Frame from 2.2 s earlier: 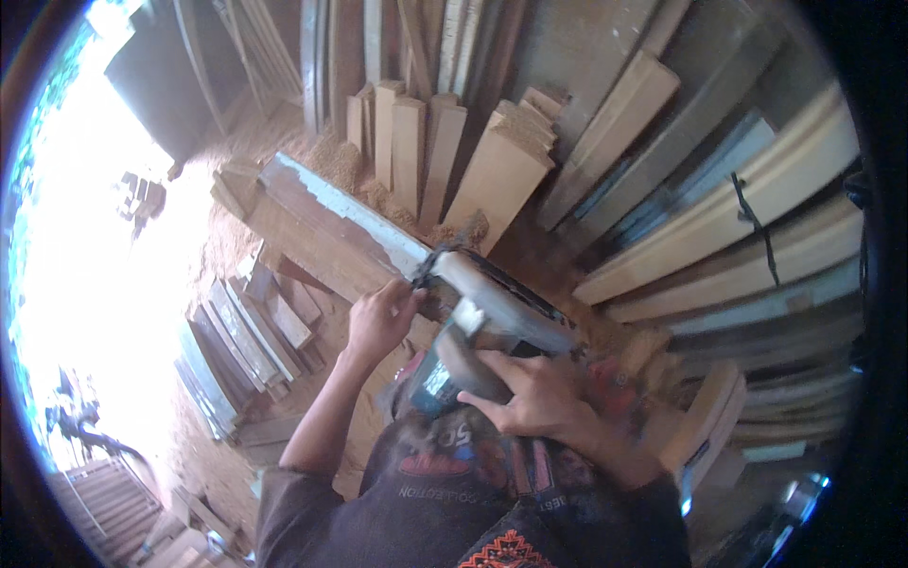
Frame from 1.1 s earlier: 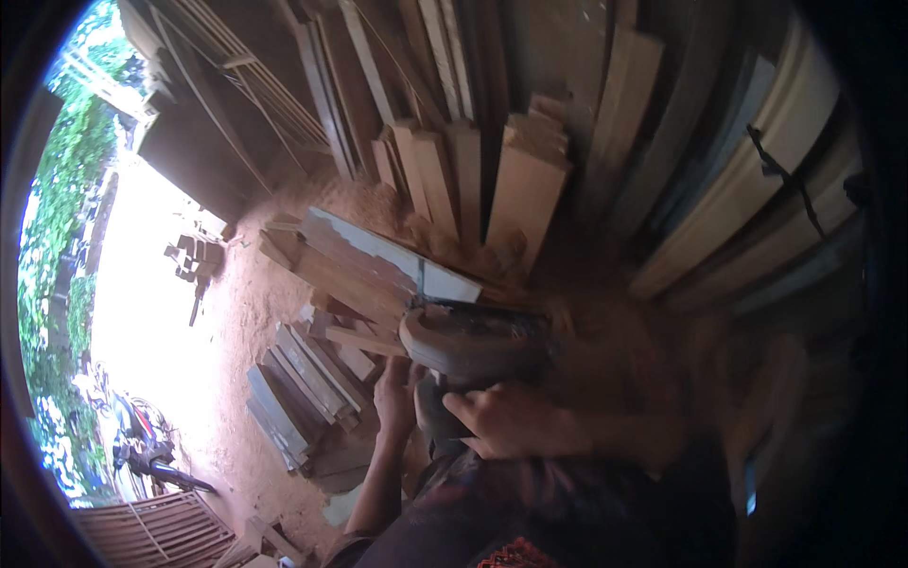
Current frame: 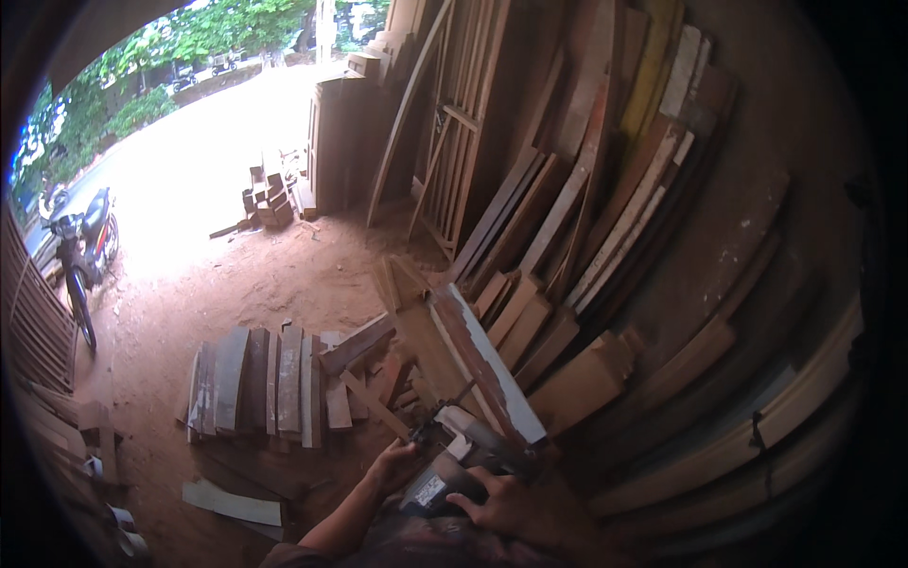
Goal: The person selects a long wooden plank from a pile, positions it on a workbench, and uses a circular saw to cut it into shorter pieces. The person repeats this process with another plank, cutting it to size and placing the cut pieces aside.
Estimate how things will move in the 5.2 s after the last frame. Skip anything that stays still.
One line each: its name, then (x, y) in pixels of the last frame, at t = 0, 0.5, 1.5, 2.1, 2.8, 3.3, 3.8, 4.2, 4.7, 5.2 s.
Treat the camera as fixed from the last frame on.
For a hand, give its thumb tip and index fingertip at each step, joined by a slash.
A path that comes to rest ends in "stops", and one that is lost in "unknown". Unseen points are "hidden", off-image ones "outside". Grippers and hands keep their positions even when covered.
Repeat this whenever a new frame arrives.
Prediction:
teal and silver circular saw: (461, 457) (431, 422) (436, 419) (487, 414) (359, 458) (359, 462) (436, 424) (447, 456) (407, 459) (390, 457)
wooden saw guide with metal rod: (397, 430) (393, 394) (375, 402) (262, 432) (252, 490) (211, 348) (240, 425) (262, 424) (272, 364) (299, 323)
left hand: (406, 436)/(423, 433) (407, 408)/(417, 411) (395, 401)/(399, 413) (257, 416)/(268, 433) (252, 482)/(256, 487) (212, 351)/(217, 352) (239, 413)/(242, 418) (264, 418)/(263, 420) (273, 354)/(279, 361) (306, 309)/(299, 325)
right hand: (447, 498)/(464, 474) (431, 447)/(447, 428) (438, 430)/(451, 416) (485, 425)/(500, 409) (370, 520)/(371, 488) (386, 527)/(363, 500) (438, 455)/(454, 440) (437, 462)/(446, 439) (418, 519)/(397, 492) (413, 517)/(386, 496)

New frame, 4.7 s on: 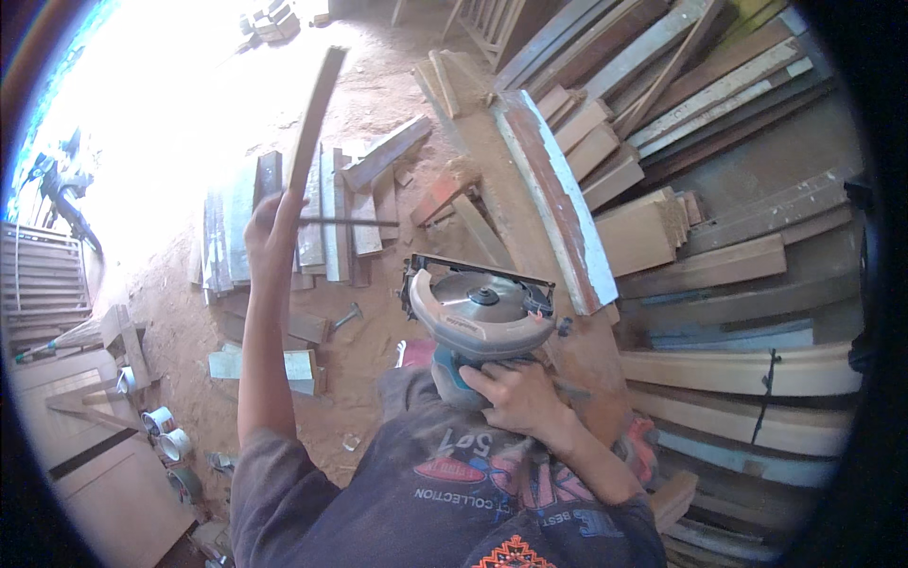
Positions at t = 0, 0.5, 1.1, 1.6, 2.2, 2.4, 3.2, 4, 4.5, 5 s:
teal and silver circular saw: (477, 324) (456, 322) (455, 324) (457, 322) (464, 319) (463, 318) (466, 316) (485, 317) (497, 323) (500, 319)
wooden saw guide with metal rod: (291, 210) (325, 147) (377, 134) (401, 156) (418, 216) (420, 217) (422, 236) (479, 255) (435, 247) (440, 244)
left hand: (291, 197)/(299, 201) (337, 125)/(325, 149) (388, 103)/(372, 132) (417, 132)/(393, 155) (427, 239)/(407, 211) (428, 239)/(407, 212) (428, 251)/(415, 230) (479, 254)/(476, 233) (515, 292)/(520, 289) (527, 295)/(527, 289)
right hand: (486, 401)/(466, 370) (481, 399)/(454, 376) (473, 398)/(453, 377) (475, 398)/(454, 375) (472, 398)/(456, 367) (475, 395)/(457, 366) (476, 391)/(457, 361) (468, 389)/(464, 361) (468, 383)/(462, 359) (469, 381)/(467, 350)

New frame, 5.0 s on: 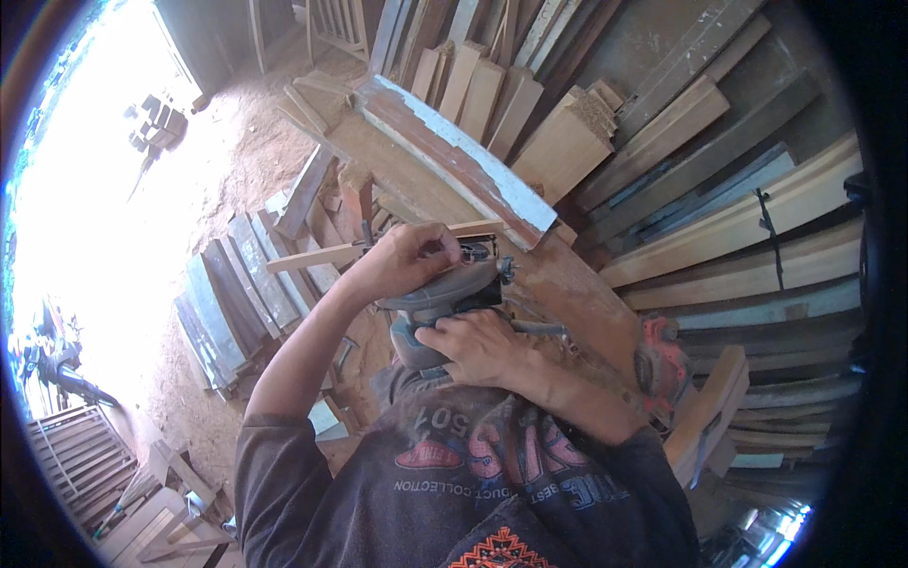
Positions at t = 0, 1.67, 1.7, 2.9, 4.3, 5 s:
teal and silver circular saw: (440, 293) (436, 292) (437, 292) (448, 286) (625, 267) (599, 262)
wooden saw guide with metal rod: (355, 253) (385, 242) (385, 242) (394, 232) (599, 191) (564, 189)
left hand: (452, 259)/(451, 253) (382, 267)/(377, 267) (380, 265)/(375, 264) (373, 273)/(390, 277) (509, 253)/(464, 232) (469, 221)/(471, 142)
right hand: (443, 361)/(425, 335) (445, 370)/(422, 338) (446, 370)/(424, 338) (454, 364)/(438, 325) (625, 294)/(629, 279) (604, 298)/(606, 281)

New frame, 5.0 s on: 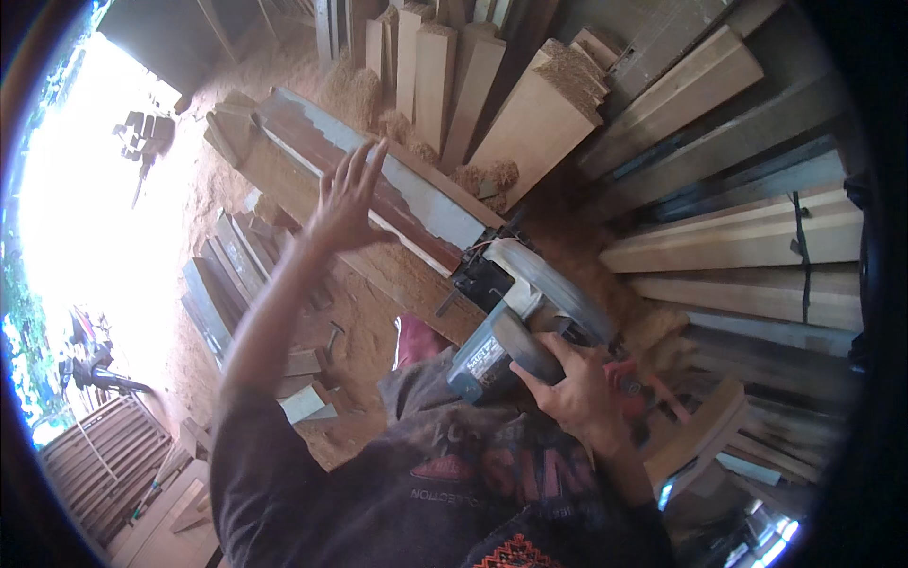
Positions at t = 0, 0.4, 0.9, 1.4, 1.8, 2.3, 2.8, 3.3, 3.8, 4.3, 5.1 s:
teal and silver circular saw: (522, 315) (517, 318) (524, 327) (505, 315) (488, 309) (490, 307) (491, 304) (490, 308) (490, 309) (490, 313) (490, 317)
wooden saw guide with metal rod: (482, 213) (483, 216) (512, 218) (471, 218) (445, 211) (443, 209) (447, 208) (452, 211) stops
brown plank with peeling light-blue paint: (380, 185) (367, 184) (356, 200) (356, 191) (347, 188) stops
left hand: (391, 241)/(381, 150) (355, 222)/(393, 148) (349, 236)/(386, 175) (356, 235)/(359, 200) (420, 284)/(424, 297) (421, 289)/(420, 303) (419, 293)/(420, 312) (416, 296)/(410, 301) (418, 295)/(410, 292) (413, 299)/(416, 313) (435, 293)/(417, 306)
right hand: (519, 366)/(528, 342) (514, 369)/(529, 349) (525, 371)/(547, 347) (499, 371)/(516, 349) (489, 358)/(499, 336) (493, 356)/(502, 334) (493, 366)/(500, 339) (498, 384)/(498, 346) (497, 390)/(498, 348) (500, 395)/(498, 352) (504, 388)/(506, 356)

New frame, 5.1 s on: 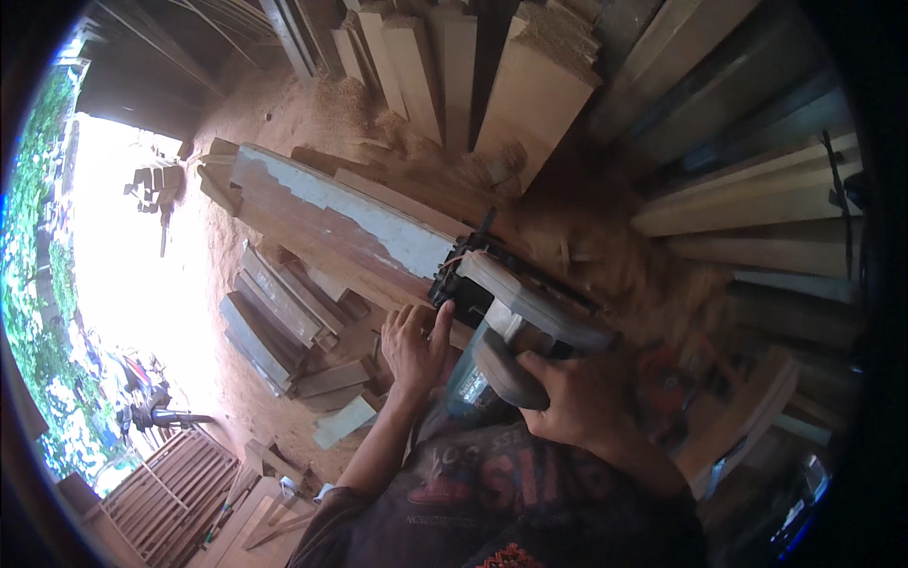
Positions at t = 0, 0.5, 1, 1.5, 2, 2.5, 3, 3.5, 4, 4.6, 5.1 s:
wooden saw guide with metal rod: (450, 226) (446, 230) (449, 230) (445, 228) (446, 230) (441, 228) (443, 226) (441, 225) (435, 225) (431, 231) (429, 229)
left hand: (448, 308)/(434, 321) (456, 303)/(440, 295) (453, 297)/(437, 318) (456, 298)/(440, 304) (457, 297)/(424, 290) (459, 303)/(425, 295) (454, 304)/(420, 297) (451, 303)/(418, 295) (451, 303)/(417, 292) stops
right hand: (524, 403)/(523, 370) (512, 389)/(524, 367) (505, 389)/(519, 362) (507, 390)/(522, 366) (510, 393)/(521, 363) (509, 389)/(526, 366) (514, 398)/(523, 368) (518, 398)/(524, 369) (506, 391)/(525, 370) stops

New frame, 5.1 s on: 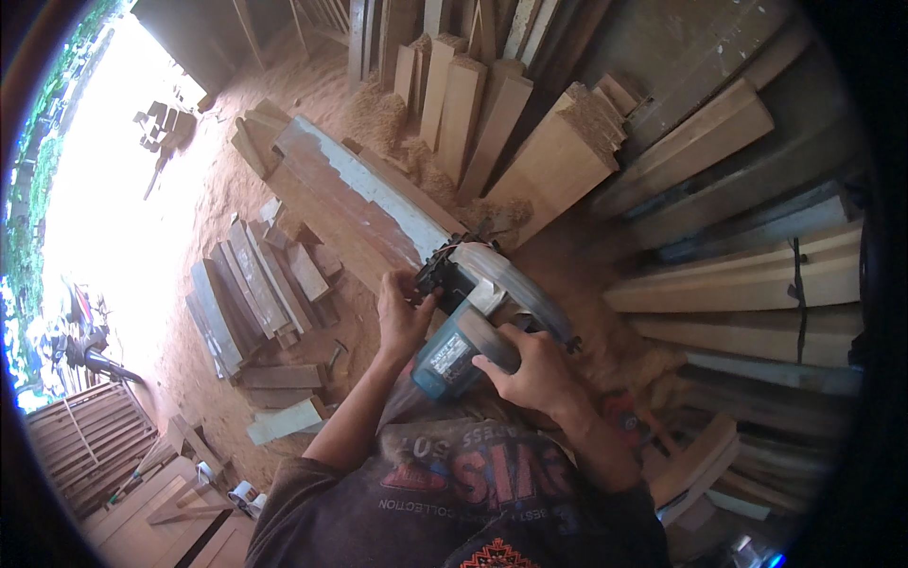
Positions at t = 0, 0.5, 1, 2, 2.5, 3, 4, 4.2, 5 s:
wooden saw guide with metal rod: (448, 222) (445, 221) (443, 218) (444, 214) (443, 212) (445, 211) (445, 204) stops

